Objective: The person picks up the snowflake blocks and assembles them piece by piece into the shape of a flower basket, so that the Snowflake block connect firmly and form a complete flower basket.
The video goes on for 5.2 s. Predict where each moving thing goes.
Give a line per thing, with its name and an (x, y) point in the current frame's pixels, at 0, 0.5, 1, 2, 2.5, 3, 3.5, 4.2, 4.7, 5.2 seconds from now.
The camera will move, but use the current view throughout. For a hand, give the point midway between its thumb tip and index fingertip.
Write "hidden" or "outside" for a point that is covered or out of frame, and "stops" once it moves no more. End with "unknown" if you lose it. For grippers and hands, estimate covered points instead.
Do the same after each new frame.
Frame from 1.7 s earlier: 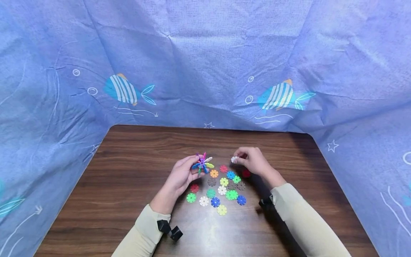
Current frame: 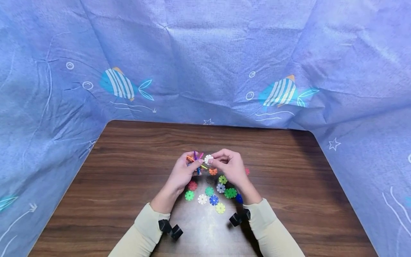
white snowflake block: (209, 159) (206, 157) (205, 157) (209, 164) (210, 167) (212, 169) (212, 169) (211, 172) (209, 168) (198, 167)
red snowflake block: (247, 171) (247, 171) (247, 171) (241, 162) (218, 154) (215, 156) (214, 157) (212, 161) (213, 158) (204, 159)
left hand: (200, 159) (195, 156) (195, 156) (201, 159) (203, 161) (205, 162) (205, 161) (206, 161) (203, 157) (194, 154)
right hand: (210, 161) (214, 159) (242, 163) (241, 163) (221, 155) (216, 156) (215, 158) (214, 162) stops

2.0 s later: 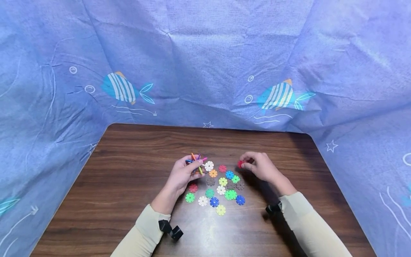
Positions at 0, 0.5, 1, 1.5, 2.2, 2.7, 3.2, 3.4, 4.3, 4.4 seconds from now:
multicolored snowflake block assembly: (196, 163) (197, 164) (200, 164) (199, 164) (200, 165) (201, 160) (193, 157) (190, 156) (193, 157) (193, 158)
white snowflake block: (209, 166) (210, 168) (212, 170) (212, 170) (211, 173) (209, 169) (198, 168) (193, 167) (193, 170) (194, 171)
red snowflake block: (241, 163) (218, 155) (214, 158) (214, 158) (212, 163) (213, 159) (204, 160) (201, 160) (202, 165) (203, 166)
red snowflake block: (223, 168) (223, 168) hidden hidden hidden hidden hidden hidden (221, 164) (219, 158)
left hand: (201, 161) (203, 162) (205, 163) (205, 163) (206, 163) (203, 159) (194, 156) (191, 152) (195, 154) (196, 156)
right hand: (241, 165) (221, 157) (215, 157) (215, 159) (214, 163) (213, 159) (212, 161) (214, 164) (221, 165) (219, 160)

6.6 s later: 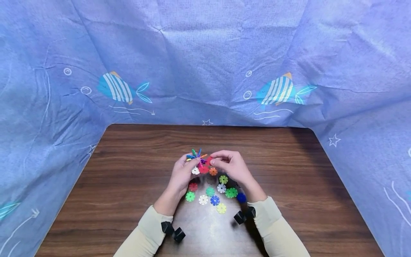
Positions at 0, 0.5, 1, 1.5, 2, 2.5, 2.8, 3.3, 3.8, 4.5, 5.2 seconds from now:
white snowflake block: (195, 171) (192, 169) (192, 170) (192, 170) (188, 167) (184, 165) (185, 165) (187, 161) (184, 157) (178, 155) (180, 156)
red snowflake block: (204, 168) (200, 168) (200, 170) (199, 171) (195, 171) (195, 172) (196, 173) (196, 171) hidden hidden hidden
red snowflake block: (209, 161) (206, 161) (207, 163) (207, 165) (204, 168) (203, 168) (204, 170) (204, 168) (197, 168) (192, 165) (194, 168)
light blue snowflake block: (229, 173) (229, 173) (230, 173) (225, 165) (212, 157) (208, 159) (209, 161) (209, 161) (205, 162) (201, 160) (203, 163)
orange snowflake block: (213, 171) (213, 171) (213, 171) (213, 171) (213, 171) (213, 171) (213, 171) (213, 171) (213, 171) (213, 171) (213, 160)
left hand: (199, 157) (195, 157) (195, 159) (197, 158) (197, 159) (197, 159) (199, 160) (196, 157) (194, 156) (190, 153) (193, 158)
right hand: (211, 160) (232, 166) (231, 174) (228, 166) (214, 156) (210, 158) (210, 160) (211, 158) (208, 160) (212, 172) (213, 161)

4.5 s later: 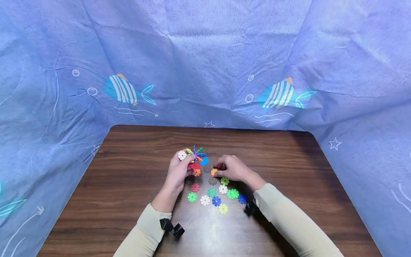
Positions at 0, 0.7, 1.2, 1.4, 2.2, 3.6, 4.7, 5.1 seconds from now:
multicolored snowflake block assembly: (195, 155) (197, 156) (198, 158) (199, 157) (202, 160) (193, 156) (198, 160) (200, 161)
white snowflake block: (182, 155) (184, 156) (186, 158) (187, 157) (192, 159) (184, 149) (189, 151) (191, 152)
red snowflake block: (195, 166) (197, 168) (198, 170) (199, 170) (202, 173) hidden hidden hidden
light blue snowflake block: (204, 161) (206, 163) (207, 166) (208, 165) (210, 170) (195, 167) (198, 172) (200, 173)
orange snowflake block: (215, 172) (216, 161) (215, 158) (214, 158) (212, 162) (203, 162) (207, 168) (208, 169)
brown snowflake block: (207, 169) (207, 169) hidden hidden hidden (207, 170) (215, 159) (214, 160)
left hand: (193, 154) (196, 158) (197, 159) (198, 158) (201, 159) (194, 155) (198, 158) (200, 159)
right hand: (214, 173) (215, 162) (218, 158) (216, 158) (214, 161) (207, 169) (217, 159) (215, 161)

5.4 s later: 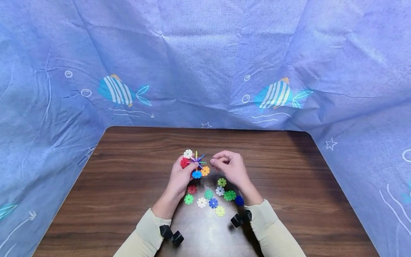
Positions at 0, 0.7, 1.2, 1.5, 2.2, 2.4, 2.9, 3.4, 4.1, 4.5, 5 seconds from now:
multicolored snowflake block assembly: (196, 162) (197, 163) (197, 159) (197, 159) (185, 154) (185, 153) (186, 154) (186, 154) (195, 159) (195, 160) (196, 162)
white snowflake block: (187, 153) (190, 155) (191, 149) (193, 147) (183, 141) (184, 141) (184, 142) (185, 142) (194, 146) (198, 148) (199, 151)
red snowflake block: (184, 162) (186, 163) (186, 154) (187, 152) (176, 145) (176, 145) (176, 146) (177, 147) (187, 150) (190, 152) (191, 153)
red snowflake block: hidden hidden (186, 160) (186, 162) (172, 153) (172, 154) (173, 154) (174, 156) (183, 159) (185, 160) (187, 162)
light blue snowflake block: (196, 174) (199, 176) (195, 171) hidden hidden hidden hidden hidden hidden (187, 167) (189, 168)
orange snowflake block: (205, 171) (206, 172) (204, 168) (200, 169) (184, 163) (185, 163) (186, 163) (188, 165) (196, 171) (197, 173) (200, 175)
orange snowflake block: (193, 174) (193, 174) (193, 174) (193, 174) (193, 174) (192, 174) (194, 173) (204, 155) (209, 158) (209, 161) (209, 162)
left hand: (196, 160) (198, 161) (194, 157) (197, 158) (183, 153) (183, 153) (184, 153) (185, 155) (193, 158) (195, 159) (199, 164)
right hand: (212, 161) (210, 163) (209, 160) (207, 161) (196, 167) (192, 172) (193, 173) (206, 158) (211, 158) stops

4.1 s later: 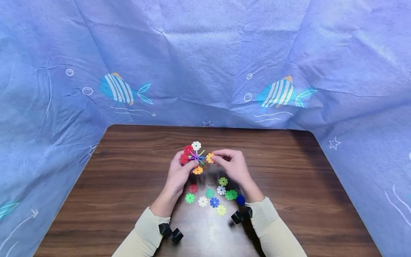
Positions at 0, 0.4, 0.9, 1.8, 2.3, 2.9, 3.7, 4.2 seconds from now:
white snowflake block: (196, 146) (199, 148) (201, 150) (202, 148) (204, 147) stops
red snowflake block: (188, 149) (192, 151) (193, 153) (193, 147) stops
green snowflake block: (236, 178) (236, 178) (236, 178) (236, 178) (236, 178) (236, 177) (238, 174) (233, 163)
left hand: (194, 158) (196, 158) (200, 163) (197, 157) stops
right hand: (213, 157) (211, 159) (211, 160) (208, 161) (229, 159) (236, 177) (239, 178) (233, 165)

